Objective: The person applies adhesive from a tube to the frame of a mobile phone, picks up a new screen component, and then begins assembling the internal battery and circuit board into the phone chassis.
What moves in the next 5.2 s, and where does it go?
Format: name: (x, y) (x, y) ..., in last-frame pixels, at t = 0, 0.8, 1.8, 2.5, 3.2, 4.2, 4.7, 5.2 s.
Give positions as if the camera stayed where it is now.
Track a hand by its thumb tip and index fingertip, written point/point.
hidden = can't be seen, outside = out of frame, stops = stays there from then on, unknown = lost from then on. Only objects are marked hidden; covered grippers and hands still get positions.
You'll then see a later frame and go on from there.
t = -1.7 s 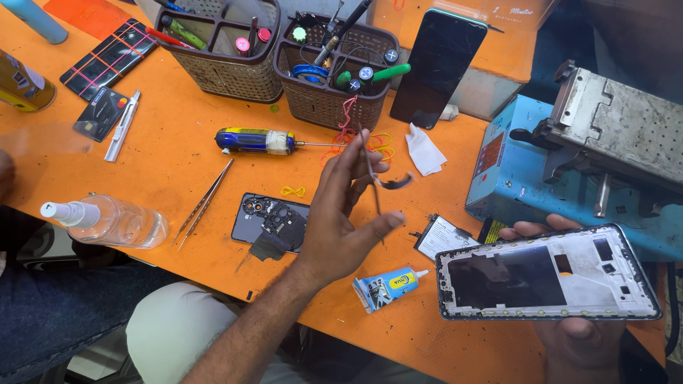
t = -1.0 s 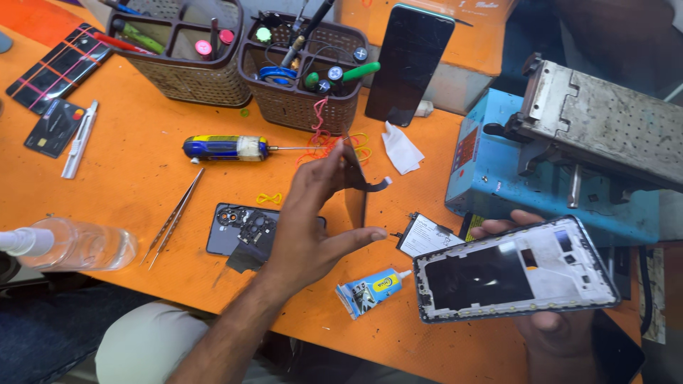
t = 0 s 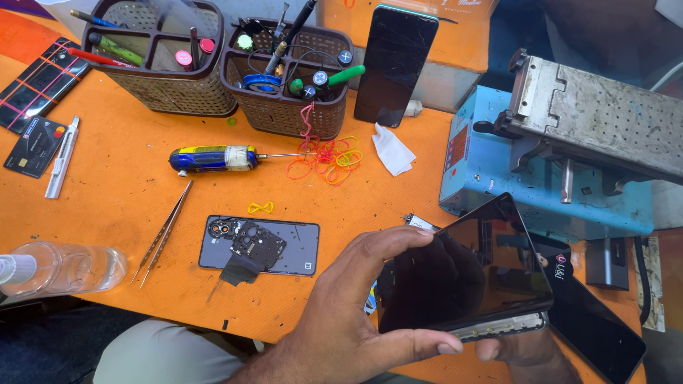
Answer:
black phone screen panel: (464, 272) (468, 284) (459, 283) (448, 289) stops
phone chassis with circuit board: (480, 320) hidden (471, 303) (450, 293) stops
left hand: (446, 355)/(419, 239) (452, 352)/(435, 255) (446, 351)/(429, 262) (438, 359)/(434, 279) (431, 359)/(430, 283) (430, 361)/(432, 284) stops
right hand: (491, 349)/(480, 270) (469, 353)/(452, 247) (472, 345)/(452, 240) (475, 343)/(454, 237) (469, 351)/(456, 242) (473, 355)/(455, 242) stops

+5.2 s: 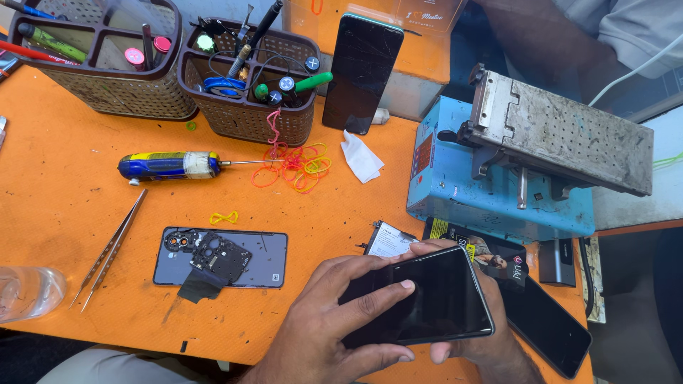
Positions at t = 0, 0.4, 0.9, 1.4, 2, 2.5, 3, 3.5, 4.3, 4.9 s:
black phone screen panel: (416, 298) (417, 296) (419, 291) (419, 287) (399, 281) (392, 279) (393, 270) (389, 269) (400, 303) (414, 268)
phone chassis with circuit board: (418, 300) (420, 298) (421, 293) (420, 289) (399, 278) (390, 272) (393, 269) (389, 268) (400, 294) (414, 268)
left hand: (404, 366)/(406, 290) (406, 368)/(408, 288) (410, 368)/(409, 282) (412, 364)/(409, 279) (394, 323)/(408, 276) (387, 305)/(406, 280) (388, 322)/(391, 265) (389, 327)/(385, 262) (393, 335)/(418, 304) (376, 300)/(361, 278)
right hand: (445, 355)/(421, 247) (445, 351)/(421, 248) (441, 340)/(423, 245) (441, 332)/(424, 236) (465, 336)/(426, 234) (459, 278)/(428, 254) (500, 288)/(452, 246) (459, 299)/(472, 262) (432, 320)/(424, 302) (450, 287)/(442, 265)

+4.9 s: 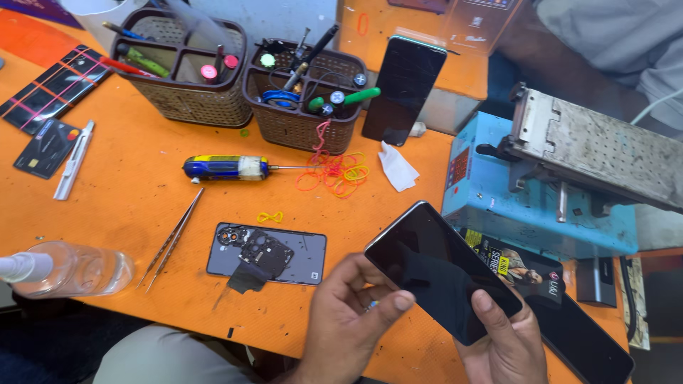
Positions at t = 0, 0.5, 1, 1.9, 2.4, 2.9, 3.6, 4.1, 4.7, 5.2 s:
black phone screen panel: (443, 273) (436, 285) (436, 296) (446, 332) hidden hidden hidden hidden hidden hidden
phone chassis with circuit board: (443, 273) (436, 285) (436, 296) (446, 332) (409, 286) (408, 276) (404, 279) (407, 287) (406, 290) (413, 290)
left hand: (406, 299)/(392, 279) (410, 296)/(413, 296) (417, 310)/(411, 309) (432, 342)/(417, 343) (417, 330)/(413, 293) (409, 330)/(396, 314) (404, 285)/(400, 269) (406, 281)/(408, 262) (404, 285)/(410, 264) (409, 294)/(414, 267)
right hand: (478, 295)/(470, 274) (466, 311)/(461, 282) (471, 329)/(462, 300) (475, 290)/(471, 260) (439, 360)/(418, 287) (443, 275)/(426, 270) (417, 282)/(398, 276) (419, 300)/(399, 288) (418, 304)/(398, 288) (421, 308)/(402, 291)

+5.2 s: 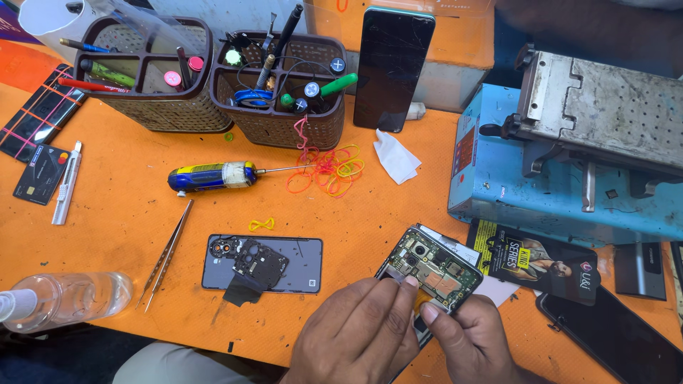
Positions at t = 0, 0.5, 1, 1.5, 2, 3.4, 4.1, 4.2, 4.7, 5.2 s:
phone chassis with circuit board: (416, 297) (420, 302) (417, 301) (417, 303) (425, 312) (437, 321) (406, 295) (407, 295) (415, 293) (410, 302)
left hand: (405, 308)/(405, 279) (399, 305)/(402, 281) (397, 308)/(407, 280) (400, 296)/(405, 276) (395, 309)/(388, 282) (413, 330)/(408, 300) (378, 284)/(372, 263) (379, 284)/(371, 265) (402, 315)/(382, 265) (395, 305)/(382, 271)
right hand: (432, 311)/(411, 292) (434, 315)/(415, 287) (433, 313)/(413, 284) (438, 316)/(419, 286) (450, 312)/(424, 289) (450, 311)/(434, 295) (410, 331)/(401, 275) (404, 331)/(400, 273) (419, 311)/(414, 270) (411, 322)/(409, 280)

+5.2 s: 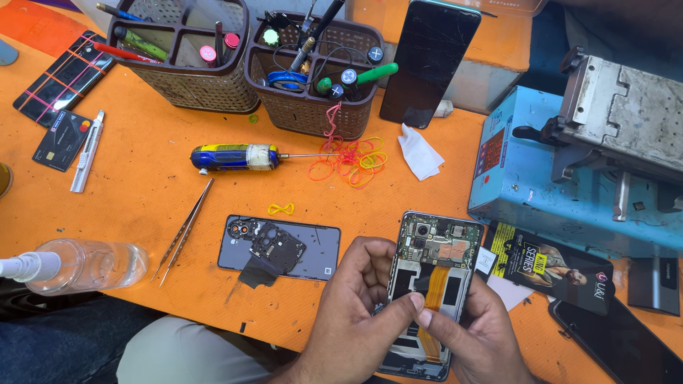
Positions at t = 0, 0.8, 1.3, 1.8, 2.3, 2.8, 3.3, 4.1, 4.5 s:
phone chassis with circuit board: (428, 295) (459, 269) (444, 279) (449, 282) (456, 285) (455, 284) (458, 282) stops
metal tweezers: (184, 230) (184, 230) (180, 213) (138, 277) (351, 284) (354, 285) (360, 286) (359, 288) (343, 310)
left hand: (416, 297)/(404, 262) (216, 220)/(195, 197) (175, 219)/(170, 213) (195, 253)/(175, 250) (370, 289)/(351, 275) (382, 289)/(356, 277) (383, 286)/(359, 278) (384, 291)/(357, 279) (385, 298)/(356, 287)
right hand: (426, 316)/(425, 274) (456, 281)/(456, 247) (445, 285)/(438, 264) (448, 291)/(441, 270) (453, 294)/(451, 265) (451, 294)/(449, 264) (454, 291)/(453, 262) (460, 286)/(455, 261) (458, 284)/(454, 263)

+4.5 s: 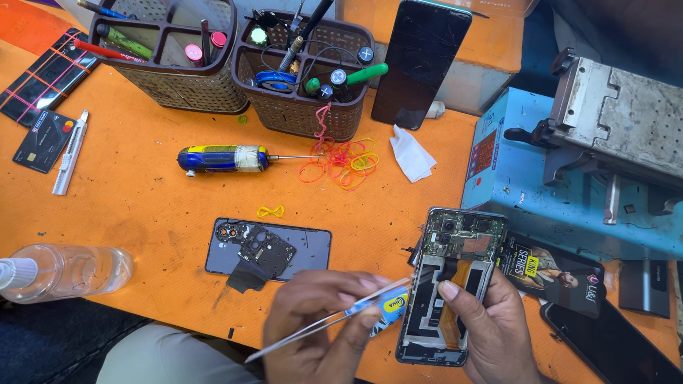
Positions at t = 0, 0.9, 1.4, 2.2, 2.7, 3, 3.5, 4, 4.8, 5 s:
phone chassis with circuit board: (451, 287) (446, 288) (426, 298) (426, 308) (436, 316) (435, 315) (433, 316) (419, 308) (497, 269) (524, 271)
metal tweezers: (331, 319) (339, 219) stops
left hand: (374, 306)/(344, 295) (419, 292)/(405, 238) (415, 291)/(408, 268) (421, 303)/(413, 280) (430, 314)/(419, 283) (432, 309)/(419, 284) (429, 306)/(415, 292) (415, 292)/(396, 284) (276, 239)/(272, 223) (341, 285)/(337, 268)
right hand: (449, 288)/(444, 266) (444, 291)/(438, 268) (425, 305)/(422, 282) (430, 307)/(427, 285) (451, 297)/(436, 283) (447, 298)/(435, 286) (445, 301)/(434, 287) (447, 305)/(429, 281) (511, 269)/(506, 257) (541, 270)/(530, 242)

